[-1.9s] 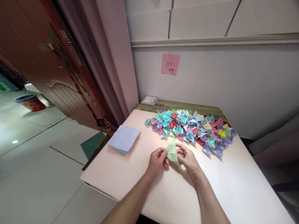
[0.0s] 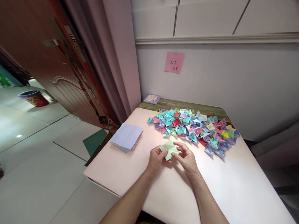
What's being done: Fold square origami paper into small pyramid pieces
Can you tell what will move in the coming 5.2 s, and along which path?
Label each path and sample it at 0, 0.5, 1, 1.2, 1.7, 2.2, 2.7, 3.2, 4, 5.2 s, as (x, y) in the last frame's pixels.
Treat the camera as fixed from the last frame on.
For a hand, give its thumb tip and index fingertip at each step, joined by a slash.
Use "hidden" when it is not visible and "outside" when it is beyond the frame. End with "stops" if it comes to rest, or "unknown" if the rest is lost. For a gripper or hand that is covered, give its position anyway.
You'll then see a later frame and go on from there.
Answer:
light green origami paper: (169, 150) (170, 152) (170, 151) (171, 152) (169, 147) (168, 147) (169, 149) (167, 147) (166, 149) (175, 158)
left hand: (169, 149)/(170, 150) (172, 154)/(172, 153) (172, 154)/(172, 153) (173, 154)/(173, 155) (168, 149)/(170, 150) (159, 144)/(170, 147) (162, 145)/(171, 151) (167, 148)/(170, 149) (171, 152)/(167, 146) (173, 153)/(172, 157)
right hand: (173, 153)/(174, 143) (174, 151)/(175, 145) (173, 152)/(176, 143) (173, 152)/(174, 144) (174, 154)/(170, 153) (171, 155)/(168, 154) (172, 156)/(170, 146) (170, 156)/(168, 150) (171, 151)/(170, 151) (177, 147)/(176, 148)

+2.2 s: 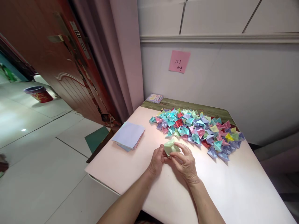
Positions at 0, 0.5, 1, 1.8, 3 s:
light green origami paper: (171, 148) (172, 150) (170, 148) (169, 150) (178, 159)
left hand: (162, 144)/(173, 148) (165, 145)/(173, 152) (170, 149)/(172, 150) (174, 153)/(169, 147) (176, 154)/(174, 158)
right hand: (173, 156)/(170, 155) (175, 157)/(173, 147) (172, 157)/(171, 151) (174, 152)/(173, 152) (180, 148)/(179, 149)

